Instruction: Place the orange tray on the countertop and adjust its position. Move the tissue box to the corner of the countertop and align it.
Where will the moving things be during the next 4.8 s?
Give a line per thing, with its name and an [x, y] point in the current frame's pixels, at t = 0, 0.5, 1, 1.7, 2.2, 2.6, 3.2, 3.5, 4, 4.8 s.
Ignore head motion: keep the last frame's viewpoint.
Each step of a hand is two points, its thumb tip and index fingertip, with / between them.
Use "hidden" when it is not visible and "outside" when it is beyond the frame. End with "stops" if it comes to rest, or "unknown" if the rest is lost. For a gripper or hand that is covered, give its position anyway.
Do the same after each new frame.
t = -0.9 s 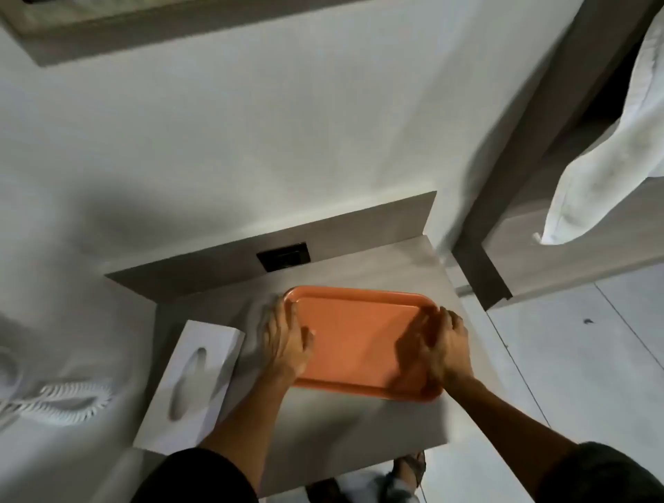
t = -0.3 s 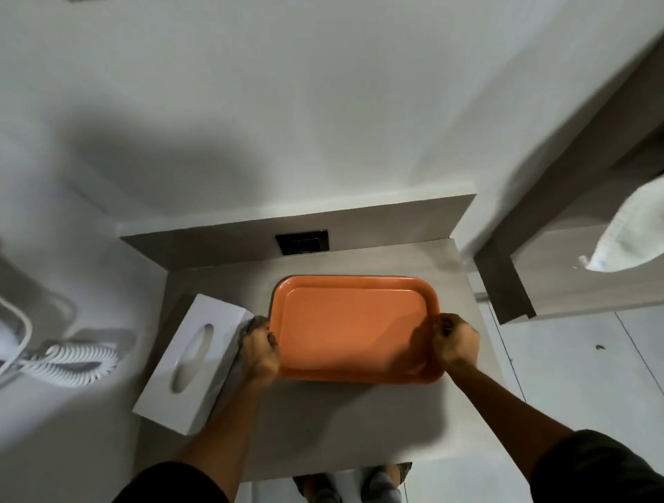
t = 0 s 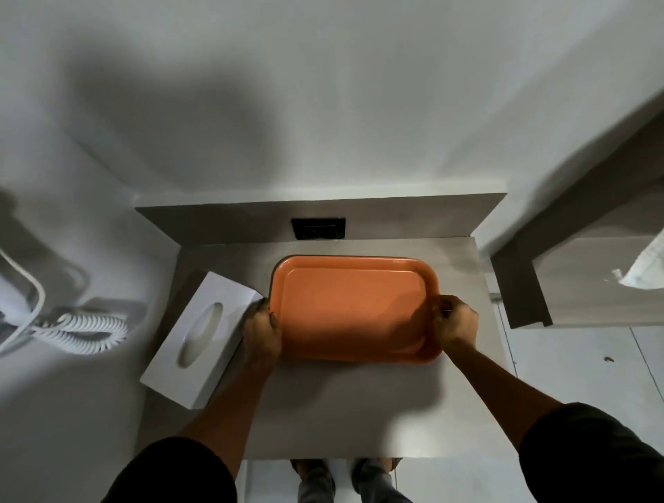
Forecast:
orange plastic tray: [355, 309] [353, 306] [353, 303] [349, 285] stops
white tissue box: [201, 336] [201, 336] [201, 336] [201, 336] [201, 336] [201, 331] [196, 284] [195, 284] [194, 286] [183, 288]
left hand: [271, 315]/[266, 307] [317, 353]/[297, 317] [331, 386]/[321, 345] [320, 359]/[308, 321] [221, 342]/[185, 313] [225, 362]/[185, 324] [228, 305]/[179, 283] [228, 303]/[179, 280] [222, 326]/[187, 308] [206, 325]/[166, 308]
right hand: [440, 309]/[438, 303] [402, 345]/[414, 309] [376, 394]/[380, 354] [358, 371]/[359, 330] [256, 379]/[253, 341] [245, 392]/[247, 347] [246, 395]/[250, 350] [247, 396]/[251, 352] [221, 307]/[215, 273] [207, 311]/[206, 277]

